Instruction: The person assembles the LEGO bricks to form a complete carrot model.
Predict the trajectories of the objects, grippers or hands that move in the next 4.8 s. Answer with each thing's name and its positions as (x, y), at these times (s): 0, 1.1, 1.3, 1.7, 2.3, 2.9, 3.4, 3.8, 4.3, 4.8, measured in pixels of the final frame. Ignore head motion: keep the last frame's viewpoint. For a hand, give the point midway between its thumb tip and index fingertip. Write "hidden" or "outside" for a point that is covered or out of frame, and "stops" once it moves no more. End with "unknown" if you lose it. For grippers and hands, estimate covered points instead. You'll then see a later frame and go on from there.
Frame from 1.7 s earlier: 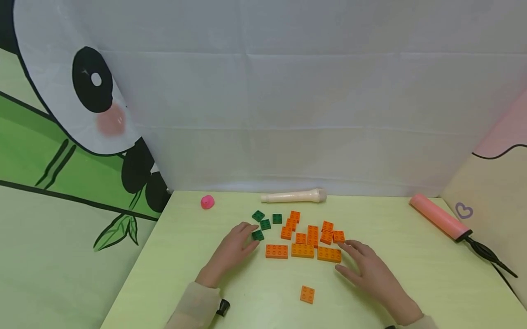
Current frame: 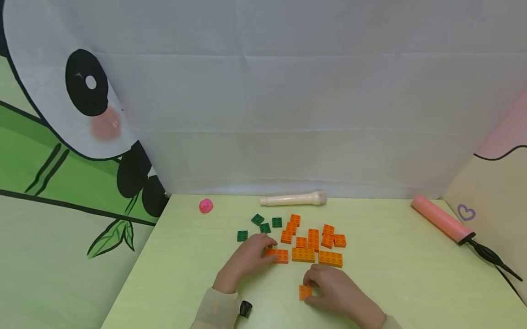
small light-orange square brick: (306, 292) (297, 278) (297, 276) (297, 275) (296, 279) (297, 278) hidden hidden hidden hidden
long dark-orange brick: (278, 256) (276, 257) (275, 257) (274, 257) (289, 268) (294, 268) stops
left hand: (270, 251) (267, 257) (265, 257) (265, 257) (278, 268) (284, 269) (289, 269) (287, 270) stops
right hand: (297, 294) (289, 279) (288, 278) (290, 276) (290, 271) (289, 271) (289, 271) (290, 274) (290, 276) (291, 278)

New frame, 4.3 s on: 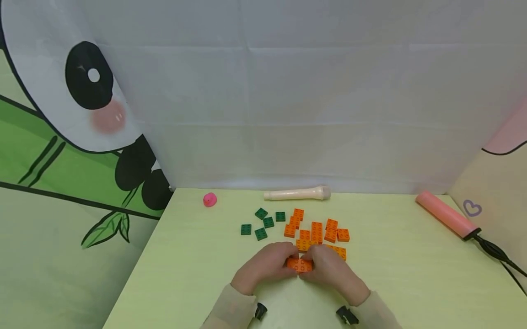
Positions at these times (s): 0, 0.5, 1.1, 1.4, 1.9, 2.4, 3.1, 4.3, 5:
long light-orange brick: (337, 251) (337, 251) (337, 251) (337, 251) (335, 251) (332, 251) (332, 251) (325, 250) (314, 255)
right hand: (293, 270) (294, 273) (293, 273) (293, 273) (306, 260) (320, 251) (322, 254) (314, 252) (302, 256)

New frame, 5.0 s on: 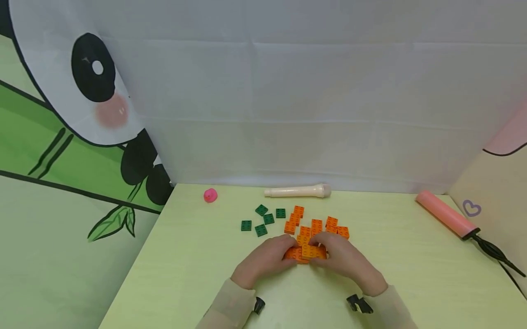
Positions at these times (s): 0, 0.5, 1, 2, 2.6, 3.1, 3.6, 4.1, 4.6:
left hand: (289, 255) (289, 255) (289, 255) (290, 257) (289, 258) (289, 258) (293, 260) (295, 248) (287, 244)

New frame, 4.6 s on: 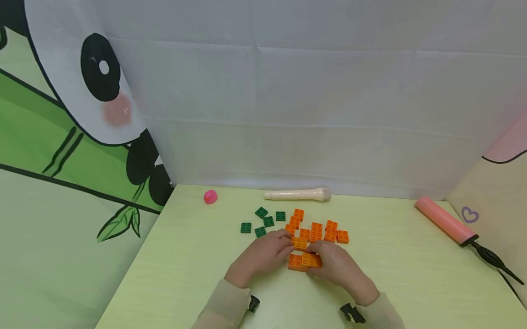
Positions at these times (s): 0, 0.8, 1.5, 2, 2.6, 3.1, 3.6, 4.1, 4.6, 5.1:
long light-orange brick: (299, 243) (277, 241) (276, 244) (277, 245) (285, 243) (295, 252) stops
left hand: (287, 246) (264, 242) (266, 242) (268, 244) (280, 243) (289, 251) (291, 253) (297, 254) stops

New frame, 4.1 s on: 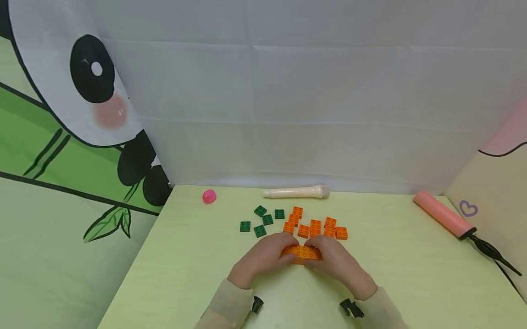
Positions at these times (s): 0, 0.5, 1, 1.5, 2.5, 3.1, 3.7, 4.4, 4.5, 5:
small orange square brick: (342, 233) (342, 233) (342, 233) (342, 233) (340, 233) (341, 234) (341, 235) (332, 232) (327, 232) (302, 242)
right hand: (296, 255) (296, 255) (296, 256) (295, 256) (331, 230) (331, 234) (332, 236) (322, 233) (317, 233) (293, 245)

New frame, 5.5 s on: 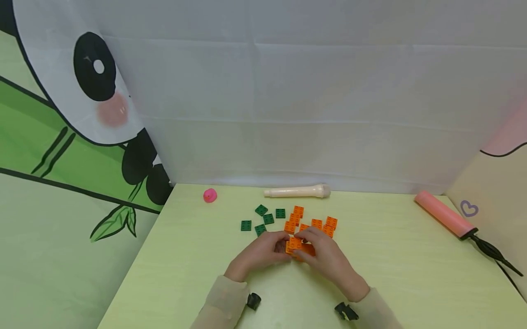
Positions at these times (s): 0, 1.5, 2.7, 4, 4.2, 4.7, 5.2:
small orange square brick: (295, 243) (294, 244) (290, 244) (282, 242) (283, 242) (281, 242) (279, 240)
right hand: (286, 245) (285, 246) (285, 243) (322, 239) (323, 239) (322, 240) (315, 237)

